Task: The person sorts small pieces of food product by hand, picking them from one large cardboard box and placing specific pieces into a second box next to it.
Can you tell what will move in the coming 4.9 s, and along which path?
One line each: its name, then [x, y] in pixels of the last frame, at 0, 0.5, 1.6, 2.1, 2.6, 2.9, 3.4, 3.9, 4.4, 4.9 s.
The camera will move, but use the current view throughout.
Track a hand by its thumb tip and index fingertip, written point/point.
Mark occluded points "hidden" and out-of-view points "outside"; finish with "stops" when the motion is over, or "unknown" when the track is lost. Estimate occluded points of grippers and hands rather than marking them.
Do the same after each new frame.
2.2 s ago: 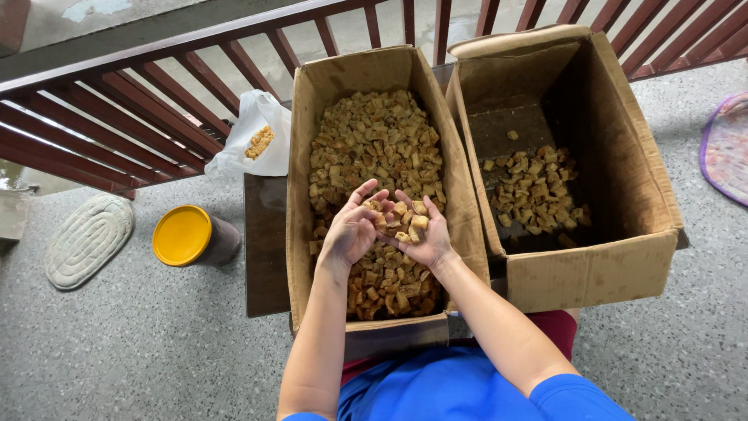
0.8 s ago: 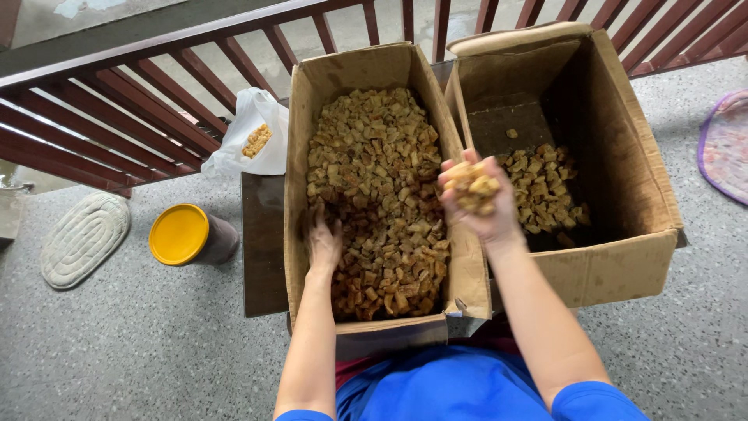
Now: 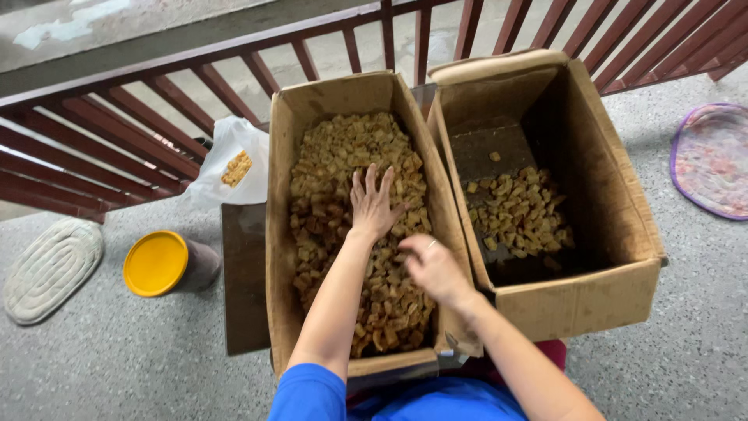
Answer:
handful of golden-brown food pieces: hidden hidden hidden hidden hidden hidden hidden hidden [411, 230] [400, 244]
left hand: [408, 206]/[388, 167] [414, 179]/[393, 157] [358, 181]/[344, 164] [331, 195]/[322, 179] [367, 214]/[348, 201] [367, 260]/[356, 235] [362, 246]/[346, 225] [388, 298]/[357, 244] [340, 227]/[346, 222] [394, 225]/[391, 214]
right hand: [408, 261]/[403, 246] [391, 293]/[395, 266] [359, 203]/[369, 163] [380, 194]/[377, 174] [381, 219]/[392, 193] [390, 241]/[390, 216] [384, 256]/[395, 227] [382, 255]/[378, 227] [433, 203]/[402, 198] [420, 223]/[389, 218]

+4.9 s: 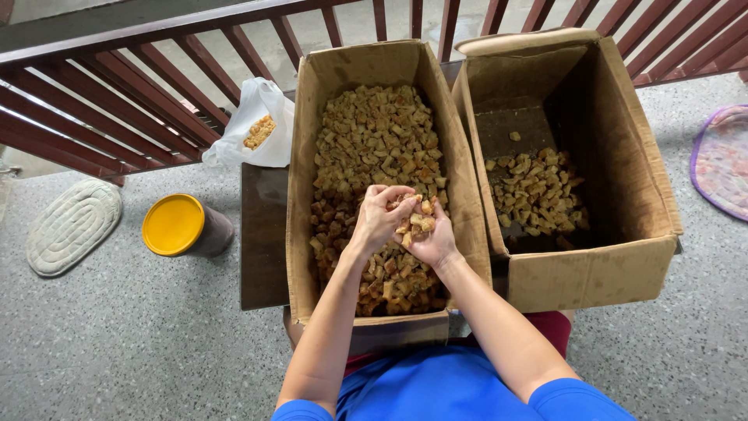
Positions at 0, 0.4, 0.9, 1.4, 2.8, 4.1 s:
handful of golden-brown food pieces: [416, 219] [413, 220] [411, 221] [413, 221] [411, 218] [432, 204]
left hand: [412, 198]/[409, 188] [356, 175]/[387, 185] [370, 173]/[388, 174] [397, 179]/[408, 184] [396, 211]/[396, 193] [375, 206]/[358, 185]
right hand: [436, 200]/[406, 194] [432, 199]/[404, 188] [428, 201]/[402, 188] [426, 202]/[400, 198] [424, 192]/[401, 195] [447, 187]/[434, 180]

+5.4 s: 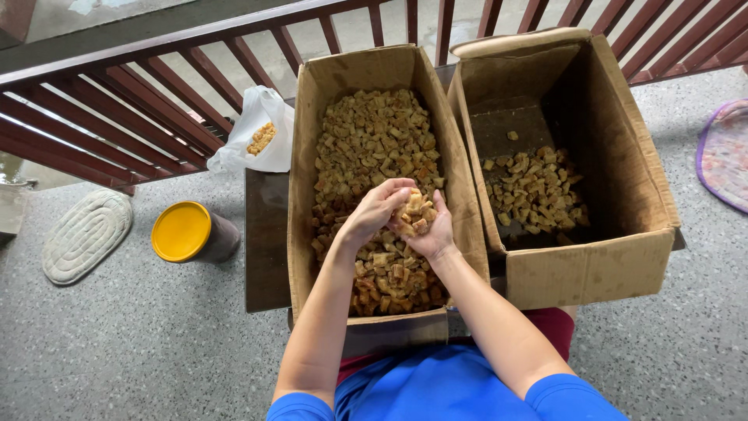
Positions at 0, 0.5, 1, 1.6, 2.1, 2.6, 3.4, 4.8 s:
handful of golden-brown food pieces: [415, 213] [412, 213] [413, 214] [451, 182] [556, 201] hidden hidden hidden
left hand: [407, 189]/[414, 183] [385, 196]/[393, 180] [391, 206]/[399, 190] [453, 190]/[453, 170] [561, 188]/[545, 181] [412, 168]/[388, 148] [416, 227]/[407, 197] [392, 178]/[398, 181]
right hand: [436, 192]/[402, 186] [434, 189]/[411, 182] [433, 192]/[410, 184] [464, 170]/[450, 161] [567, 179]/[549, 180] [493, 170]/[493, 163] [438, 205]/[436, 199] [424, 188]/[391, 185]

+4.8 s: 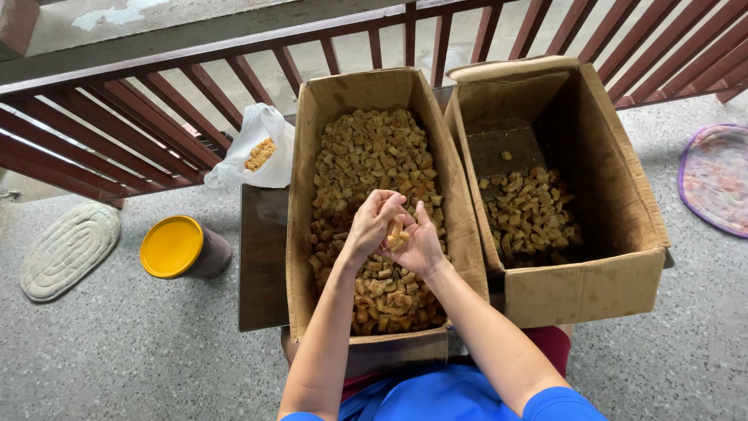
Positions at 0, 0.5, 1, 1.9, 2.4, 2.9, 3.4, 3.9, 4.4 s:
handful of golden-brown food pieces: [397, 237] [401, 233] [396, 235] [431, 219] [429, 222] [413, 227] [412, 231] [404, 231] [413, 231]
left hand: [393, 194]/[398, 197] [396, 195]/[405, 207] [382, 189]/[394, 194] [409, 296]/[385, 242] [356, 248]/[348, 224] [377, 197]/[387, 195] [415, 204]/[425, 186] [377, 195]/[382, 173] [414, 244]/[404, 213]
right hand: [423, 204]/[390, 201] [418, 204]/[391, 201] [415, 211]/[388, 202] [448, 195]/[437, 193] [450, 198]/[433, 193] [440, 195]/[411, 192] [429, 199]/[395, 199] [428, 201]/[400, 198] [432, 206]/[410, 201]

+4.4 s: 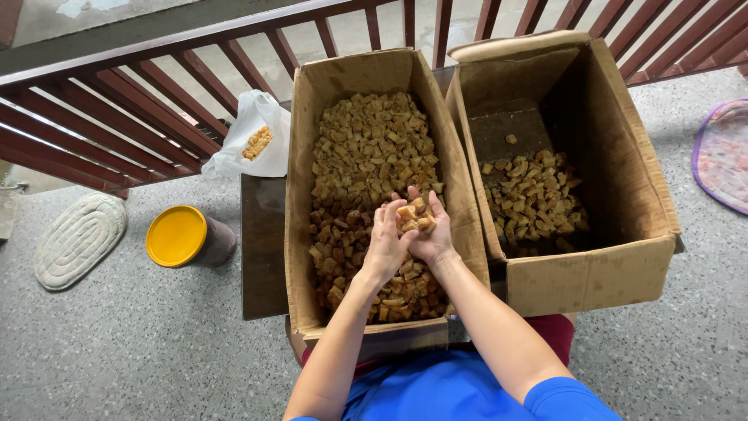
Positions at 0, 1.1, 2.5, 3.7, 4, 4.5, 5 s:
handful of golden-brown food pieces: [415, 218] [425, 210] [411, 216] [415, 221] [420, 207] [435, 195] [417, 207]
left hand: [415, 231]/[405, 199] [371, 224]/[363, 205] [388, 192]/[393, 172] [414, 185]/[418, 175] [380, 205]/[366, 190] [387, 250]/[367, 213] [378, 205]/[387, 185]
right hand: [434, 191]/[412, 187] [454, 185]/[425, 175] [430, 193]/[405, 184] [431, 191]/[399, 193] [442, 183]/[411, 180] [459, 173]/[437, 166] [439, 189]/[410, 181]

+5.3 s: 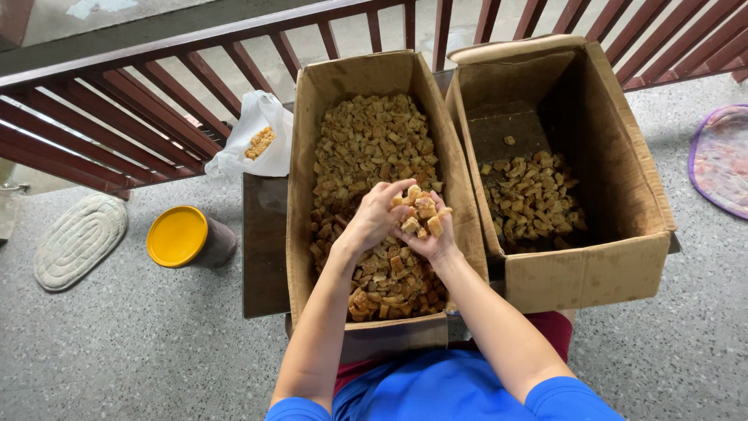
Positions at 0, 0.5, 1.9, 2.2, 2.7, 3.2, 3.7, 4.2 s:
handful of golden-brown food pieces: [420, 214] [415, 215] [457, 192] [543, 189] hidden hidden hidden hidden
left hand: [407, 207]/[413, 180] [392, 190]/[396, 169] [445, 172]/[443, 157] [531, 160]/[535, 158] [427, 163]/[422, 154] [430, 264]/[416, 222] [393, 260]/[386, 233] [388, 223]/[394, 206]
right hand: [435, 193]/[410, 186] [434, 190]/[412, 182] [470, 168]/[441, 167] [563, 164]/[536, 163] [554, 155]/[554, 148] [440, 200]/[436, 195] [430, 206]/[427, 204] [423, 196]/[396, 199]

